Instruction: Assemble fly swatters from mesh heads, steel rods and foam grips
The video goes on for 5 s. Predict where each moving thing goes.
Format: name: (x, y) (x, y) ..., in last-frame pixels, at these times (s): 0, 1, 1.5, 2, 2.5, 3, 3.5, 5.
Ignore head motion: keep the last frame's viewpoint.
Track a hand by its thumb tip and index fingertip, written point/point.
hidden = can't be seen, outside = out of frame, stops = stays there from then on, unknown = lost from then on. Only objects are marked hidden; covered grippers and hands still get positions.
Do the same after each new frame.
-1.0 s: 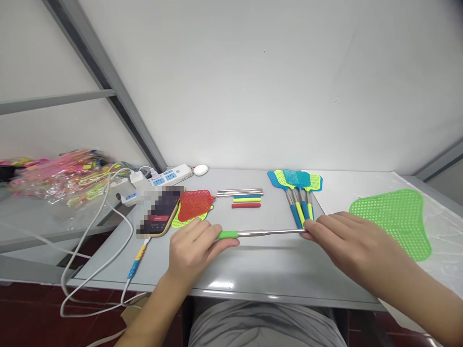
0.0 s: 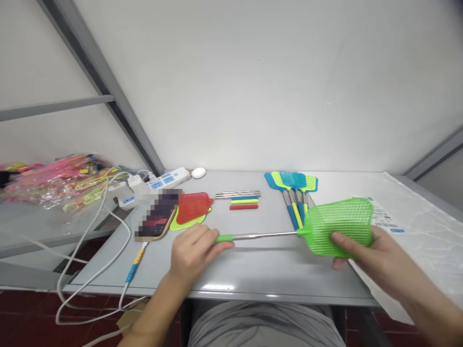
green fly swatter: (284, 234) (294, 236) (312, 230) (298, 204) (290, 189) (294, 192) (294, 195) (296, 196)
left hand: (232, 242)/(220, 241) (248, 245)/(248, 245) (293, 250)/(286, 262) unknown
right hand: (331, 238)/(331, 253) (327, 237)/(323, 233) (348, 212)/(346, 204) (329, 193)/(322, 187) (311, 202)/(308, 203) (309, 204)/(306, 206) stops

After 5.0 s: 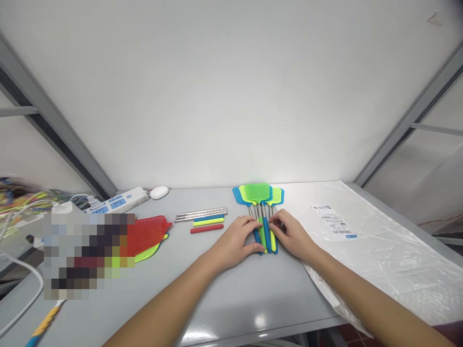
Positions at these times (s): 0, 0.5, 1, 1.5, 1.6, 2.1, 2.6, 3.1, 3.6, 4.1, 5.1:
left hand: (265, 250)/(266, 227) (268, 257)/(269, 228) (270, 258)/(269, 230) (269, 256)/(270, 232) (269, 256)/(269, 231) (268, 254)/(266, 230) (268, 254)/(266, 228) (269, 249)/(267, 232) (255, 241)/(252, 224) (197, 237)/(191, 236) (198, 245)/(192, 241)
right hand: (273, 224)/(270, 224) (272, 223)/(267, 222) (264, 200)/(265, 198) (263, 192)/(263, 189) (263, 192)/(262, 188) (263, 198)/(261, 193) (279, 199)/(276, 198) (278, 200)/(277, 203) (278, 201)/(276, 205) (258, 226)/(254, 225) (197, 211)/(198, 213)

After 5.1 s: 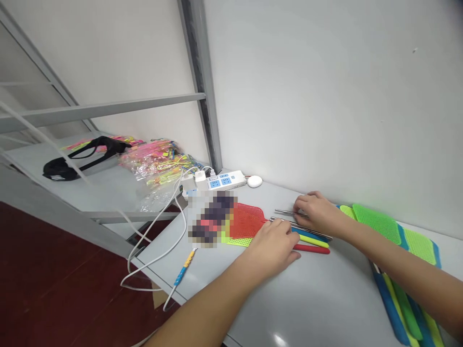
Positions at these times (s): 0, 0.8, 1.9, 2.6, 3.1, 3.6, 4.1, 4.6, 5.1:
red foam grip: (307, 248) (313, 252) (321, 291) (337, 303) (357, 329) (364, 340) (370, 343) (358, 320) (325, 286)
telescopic steel rod: (302, 216) (396, 238) (377, 272) (367, 289) (377, 290) (383, 309) (386, 311) (363, 285) (300, 252)
left hand: (300, 256)/(292, 247) (335, 270)/(318, 257) (357, 301)/(337, 303) (357, 323)/(344, 300) (416, 307)/(416, 329) (417, 328)/outside (416, 325)/outside (382, 284)/(390, 323) (281, 221)/(296, 239)
right hand: (297, 214)/(297, 216) (401, 239)/(387, 238) (372, 280)/(373, 291) (364, 303)/(355, 309) (366, 307)/(366, 337) (371, 321)/(363, 345) (368, 319)/(341, 314) (349, 318)/(338, 297) (346, 324)/(357, 342)

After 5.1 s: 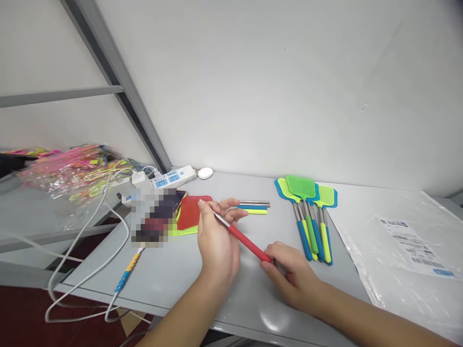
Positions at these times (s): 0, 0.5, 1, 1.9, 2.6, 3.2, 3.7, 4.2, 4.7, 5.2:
red foam grip: (250, 244) (252, 242) (263, 255) (256, 256) (199, 264) (196, 264) (207, 269) (239, 260) (242, 269) (242, 269)
telescopic steel rod: (226, 223) (225, 213) (247, 208) (239, 211) (186, 225) (185, 226) (208, 223) (257, 242) (264, 248) (263, 247)
red mesh swatter head: (192, 211) (192, 211) (192, 211) (192, 211) (192, 211) (192, 215) (210, 181) (301, 203) (315, 210) (315, 212)
left hand: (203, 201)/(220, 213) (223, 208)/(238, 220) (255, 223)/(269, 238) (247, 220)/(258, 237) (186, 231)/(204, 247) (180, 230)/(200, 249) (207, 229)/(219, 247) (253, 258)/(257, 248) (256, 263)/(262, 252) (256, 262)/(262, 250)
right hand: (264, 265)/(271, 275) (263, 263)/(278, 277) (261, 269)/(277, 278) (259, 273)/(276, 283) (228, 247)/(231, 256) (191, 204)/(205, 203) (215, 179)/(223, 190) (298, 211)/(294, 221) (307, 224)/(293, 236) (307, 223)/(292, 238)

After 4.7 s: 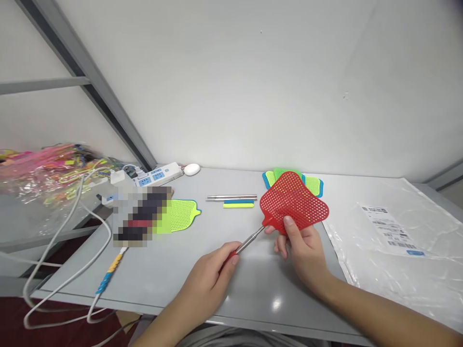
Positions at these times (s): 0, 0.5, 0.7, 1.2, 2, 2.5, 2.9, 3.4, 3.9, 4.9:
red foam grip: (224, 264) (223, 264) (222, 265) (219, 268) (218, 261) (230, 266) (231, 294) (220, 291) (226, 288) (230, 287)
telescopic steel rod: (246, 243) (245, 241) (245, 242) (246, 246) (247, 236) (259, 243) (263, 261) (262, 246) (271, 243) (281, 235)
red mesh swatter head: (292, 203) (293, 205) (291, 205) (293, 211) (292, 203) (302, 215) (310, 223) (319, 197) (328, 192) (344, 177)
left hand: (237, 258)/(245, 246) (237, 257)/(245, 245) (237, 258)/(246, 247) (235, 263)/(245, 252) (238, 250)/(244, 251) (251, 255)/(248, 258) (257, 262)/(253, 290) (244, 259)/(240, 285) (247, 260)/(242, 287) (250, 258)/(245, 284)
right hand: (285, 217)/(273, 229) (285, 217)/(272, 231) (284, 218)/(271, 238) (280, 222)/(280, 243) (279, 219)/(281, 246) (272, 229)/(276, 245) (272, 243)/(277, 256) (284, 219)/(285, 230) (283, 223)/(291, 254) (266, 242)/(264, 251)

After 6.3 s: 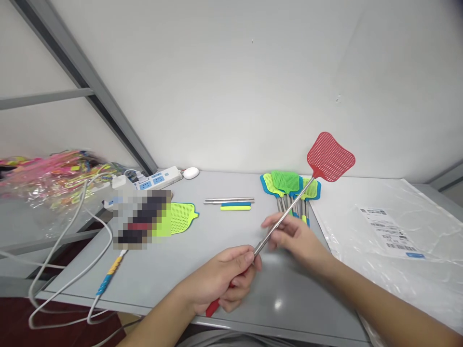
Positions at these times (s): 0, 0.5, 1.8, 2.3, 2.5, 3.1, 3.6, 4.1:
red foam grip: (218, 300) (195, 270) (179, 317) hidden hidden hidden hidden hidden
telescopic steel rod: (273, 228) (281, 222) (258, 243) (266, 246) (265, 246) (266, 246) (265, 244) (277, 236)
red mesh swatter head: (330, 157) (385, 160) (346, 162) (336, 158) (334, 159) (342, 159) (349, 149) (380, 129)
left hand: (254, 252)/(258, 271) (228, 258)/(218, 272) (244, 254)/(234, 277) (250, 270)/(234, 310) (251, 271)/(236, 308) (251, 262)/(239, 291) (249, 260)/(239, 289) (252, 261)/(240, 287)
right hand: (271, 228)/(267, 231) (281, 215)/(274, 223) (291, 203)/(282, 216) (279, 220)/(275, 227) (275, 226)/(271, 232) (308, 191)/(298, 205) (295, 201)/(285, 216) (331, 174)/(318, 187)

